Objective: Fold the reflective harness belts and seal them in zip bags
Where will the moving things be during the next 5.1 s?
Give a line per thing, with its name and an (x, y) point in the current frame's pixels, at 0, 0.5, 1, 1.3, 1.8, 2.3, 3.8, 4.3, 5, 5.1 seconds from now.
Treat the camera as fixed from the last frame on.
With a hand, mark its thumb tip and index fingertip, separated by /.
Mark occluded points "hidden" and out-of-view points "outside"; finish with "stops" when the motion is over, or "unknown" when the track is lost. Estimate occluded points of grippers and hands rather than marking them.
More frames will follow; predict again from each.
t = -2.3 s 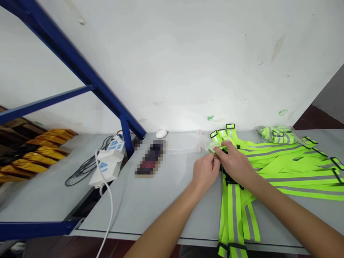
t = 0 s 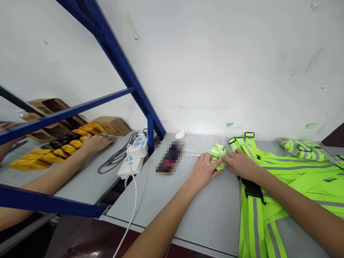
folded neon reflective harness belt: (218, 156) (221, 158) (230, 159) (235, 156) (231, 159) (245, 163) (236, 176) stops
clear zip bag: (218, 152) (221, 155) (230, 157) (235, 156) (231, 161) (244, 162) (237, 173) stops
left hand: (222, 171)/(223, 160) (220, 168)/(220, 159) (226, 176)/(229, 167) (224, 167)/(229, 169) (222, 188)/(225, 172) (227, 151)/(229, 152) (228, 152)/(230, 153) (239, 163)/(237, 156) (237, 158)/(237, 159) (237, 158)/(236, 159)
right hand: (229, 161)/(229, 165) (228, 167)/(228, 172) (234, 174)/(237, 178) (231, 179)/(233, 183) (245, 176)/(248, 182) (263, 148)/(262, 153) (255, 163)/(256, 164) (255, 162)/(254, 163) (258, 163)/(258, 166) (258, 164)/(258, 166)

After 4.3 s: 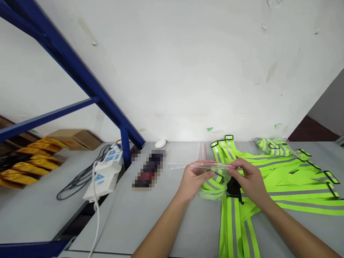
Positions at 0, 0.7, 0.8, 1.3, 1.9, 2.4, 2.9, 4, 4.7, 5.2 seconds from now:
folded neon reflective harness belt: (214, 184) (214, 186) (215, 185) (215, 186) (217, 190) (217, 190) (219, 192) (217, 188) (216, 181) (217, 183)
clear zip bag: (214, 181) (215, 183) (215, 182) (216, 183) (217, 187) (217, 187) (219, 189) (217, 185) (216, 180) (217, 182)
left hand: (215, 171)/(214, 164) (213, 166)/(214, 166) (213, 166)/(214, 166) (215, 168)/(214, 167) (217, 171)/(216, 173) (214, 170)/(215, 172) (222, 177)/(222, 175) (214, 172)/(214, 170) (204, 166)/(206, 167) (214, 171)/(214, 168)
right hand: (229, 169)/(229, 170) (232, 170)/(232, 172) (232, 170)/(233, 172) (231, 171)/(233, 172) (226, 177)/(227, 171) (227, 176)/(228, 177) (225, 176)/(229, 183) (228, 177)/(233, 180) (230, 175)/(236, 179) (231, 174)/(236, 179)

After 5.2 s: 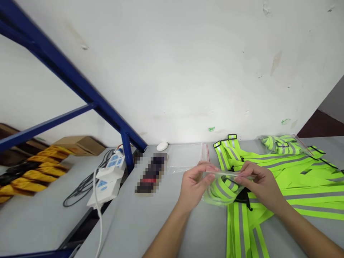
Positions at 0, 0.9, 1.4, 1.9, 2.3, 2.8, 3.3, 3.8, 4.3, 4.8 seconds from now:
folded neon reflective harness belt: (221, 189) (220, 190) (242, 209) (321, 217) (335, 177) (257, 143) (254, 143) (252, 143) (250, 143) (253, 146)
clear zip bag: (221, 188) (220, 189) (242, 207) (322, 214) (343, 175) (257, 143) (252, 143) (250, 143) (248, 144) (252, 147)
left hand: (217, 176)/(217, 173) (213, 175)/(215, 179) (240, 198)/(245, 202) (327, 183)/(327, 190) (312, 135)/(309, 142) (262, 165)/(259, 158) (258, 156)/(256, 145) (267, 154)/(263, 142) (274, 152)/(265, 140) (284, 153)/(278, 138)
right hand: (236, 179)/(242, 184) (233, 183)/(240, 188) (241, 198)/(242, 198) (324, 196)/(329, 205) (341, 192)/(324, 157) (265, 146)/(253, 135) (269, 153)/(269, 136) (284, 152)/(276, 136) (279, 150)/(276, 138) (304, 152)/(298, 144)

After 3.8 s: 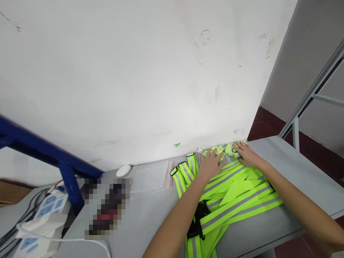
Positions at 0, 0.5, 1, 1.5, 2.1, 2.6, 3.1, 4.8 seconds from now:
neon reflective harness belt with black buckle: (199, 219) (199, 219) (199, 219) (199, 219) (199, 219) (200, 210) (202, 208) (203, 213)
left hand: (225, 161)/(223, 151) (230, 158)/(225, 148) (239, 157)/(234, 145) (203, 203)/(204, 187) (184, 208)/(187, 207) (191, 198)/(190, 206) (194, 194)/(195, 202) (190, 202)/(195, 202)
right hand: (239, 156)/(233, 144) (234, 156)/(232, 145) (252, 154)/(249, 147) (237, 199)/(233, 185) (216, 233)/(213, 212) (202, 224)/(207, 215) (205, 217)/(207, 211) (210, 213)/(209, 215)

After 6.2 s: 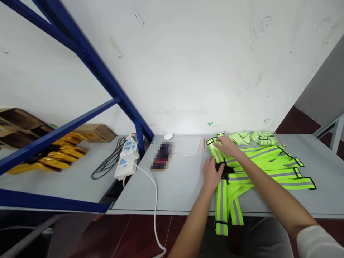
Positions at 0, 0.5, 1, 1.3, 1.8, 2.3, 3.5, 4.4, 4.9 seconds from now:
neon reflective harness belt with black buckle: (221, 169) (216, 156) (215, 161) (215, 168) (216, 165) (216, 170) (216, 169) (216, 161) (215, 165)
left hand: (222, 164)/(219, 158) (219, 161)/(209, 150) (215, 197)/(212, 178) (212, 203)/(217, 194) (213, 190)/(213, 180) (212, 190)/(211, 176) (210, 186)/(209, 178) (211, 147)/(209, 147) (202, 167)/(210, 173)
right hand: (215, 143)/(216, 143) (209, 127)/(210, 124) (213, 152)/(208, 151) (216, 170)/(211, 169) (222, 170)/(212, 164) (215, 184)/(211, 185) (215, 183)/(213, 181) (217, 175)/(214, 166) (220, 168)/(218, 163)

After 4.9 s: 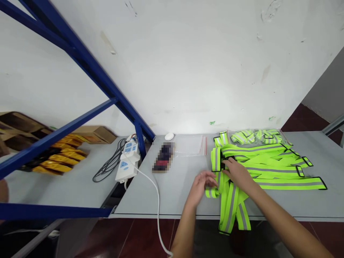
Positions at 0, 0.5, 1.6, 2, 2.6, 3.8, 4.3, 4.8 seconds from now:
neon reflective harness belt with black buckle: (218, 166) (219, 161) (221, 162) (219, 160) (233, 163) (219, 168) (220, 173) (222, 177)
left hand: (205, 169)/(214, 174) (220, 159)/(215, 163) (225, 164)/(224, 158) (224, 162)/(219, 150) (232, 171)/(229, 154) (223, 167)/(223, 167) (220, 171)/(219, 171) (220, 162)/(223, 165)
right hand: (224, 168)/(221, 164) (224, 166)/(226, 161) (220, 161)/(217, 152) (215, 150)/(215, 140) (237, 170)/(231, 144) (222, 149)/(218, 144) (225, 170)/(215, 170) (223, 193)/(215, 175)

